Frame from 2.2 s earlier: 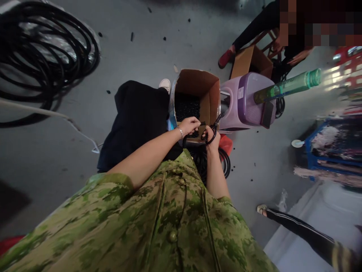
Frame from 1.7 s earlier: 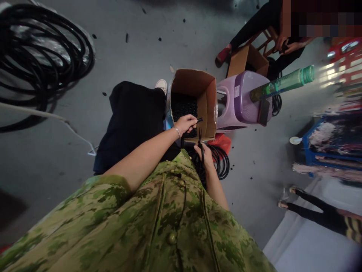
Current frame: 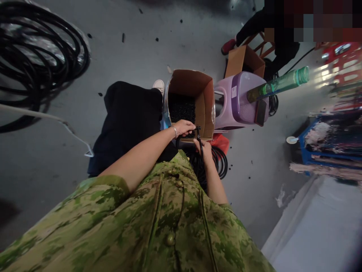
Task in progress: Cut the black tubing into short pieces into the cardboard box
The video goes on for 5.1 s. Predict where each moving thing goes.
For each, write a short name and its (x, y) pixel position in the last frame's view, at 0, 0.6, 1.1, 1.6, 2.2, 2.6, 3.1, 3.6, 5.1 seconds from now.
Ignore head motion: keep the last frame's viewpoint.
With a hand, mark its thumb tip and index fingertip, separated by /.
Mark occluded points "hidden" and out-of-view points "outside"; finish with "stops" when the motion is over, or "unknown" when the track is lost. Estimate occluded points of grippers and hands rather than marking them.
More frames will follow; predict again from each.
black scissors: (200, 141) (197, 143) (198, 143) (195, 144) (199, 144) (194, 143) (196, 146) (202, 137) (209, 122)
black tubing: (196, 128) (194, 129) (194, 132) (192, 131) (195, 132) (191, 130) (189, 127) (190, 135) (202, 133)
left hand: (198, 128)/(194, 129) (196, 128)/(193, 129) (196, 132)/(194, 133) (194, 130)/(192, 131) (197, 133)/(194, 134) (193, 128)/(191, 130) (190, 123)/(189, 126) (206, 114)/(203, 120) (212, 101)/(208, 106)
right hand: (194, 139)/(196, 148) (191, 142)/(193, 150) (193, 140)/(193, 149) (189, 142)/(191, 150) (194, 140)/(194, 149) (189, 141)/(191, 150) (189, 145)/(191, 153) (194, 137)/(195, 144) (187, 136)/(176, 131)

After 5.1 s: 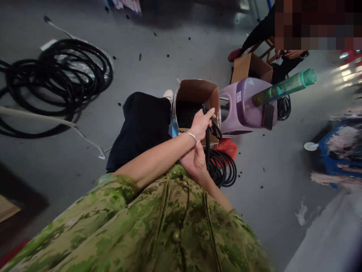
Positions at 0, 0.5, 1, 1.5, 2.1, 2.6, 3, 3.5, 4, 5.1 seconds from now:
black scissors: (214, 125) (217, 121) (216, 118) (204, 128) (203, 134) (201, 140) (215, 149) (216, 143) (221, 129) (202, 146)
black tubing: (208, 136) (212, 134) (213, 133) (196, 135) (196, 141) (195, 144) (205, 139) (198, 146) (205, 133) (199, 134)
left hand: (216, 106)/(212, 111) (216, 100)/(212, 106) (214, 98)/(212, 103) (213, 112)/(206, 115) (211, 125)/(205, 129) (211, 132)/(206, 135) (213, 121)/(213, 127) (210, 139)/(206, 141) (206, 133)/(203, 135) (197, 133)/(200, 134)
right hand: (192, 139)/(182, 134) (191, 138)/(183, 130) (184, 146)/(175, 140) (197, 151)/(192, 149) (204, 137)/(204, 132) (197, 148)/(203, 137) (208, 145)/(214, 137) (208, 141)/(216, 133) (210, 129)/(218, 121) (198, 148)/(199, 142)

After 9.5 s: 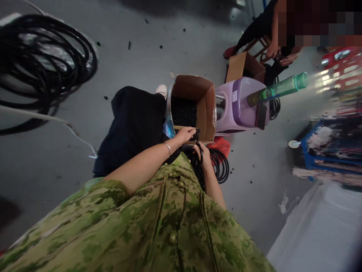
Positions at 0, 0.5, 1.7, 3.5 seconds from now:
black scissors: (199, 145) (200, 145) (191, 148) (198, 151)
right hand: (194, 145)/(193, 142) (195, 142)/(194, 138) (186, 143)/(185, 145) (192, 148)/(194, 143)

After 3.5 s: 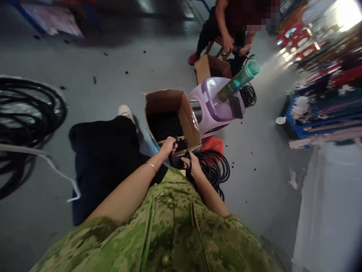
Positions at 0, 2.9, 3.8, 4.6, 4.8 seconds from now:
black scissors: (188, 159) (199, 166) (188, 149) stops
black tubing: (177, 141) (176, 130) (180, 134) stops
left hand: (177, 140)/(176, 142) (178, 130)/(180, 129) (180, 135)/(181, 139) (179, 137)/(178, 142) (179, 136)/(178, 142)
right hand: (181, 158)/(182, 152) (193, 167)/(194, 162) (183, 150)/(183, 144) stops

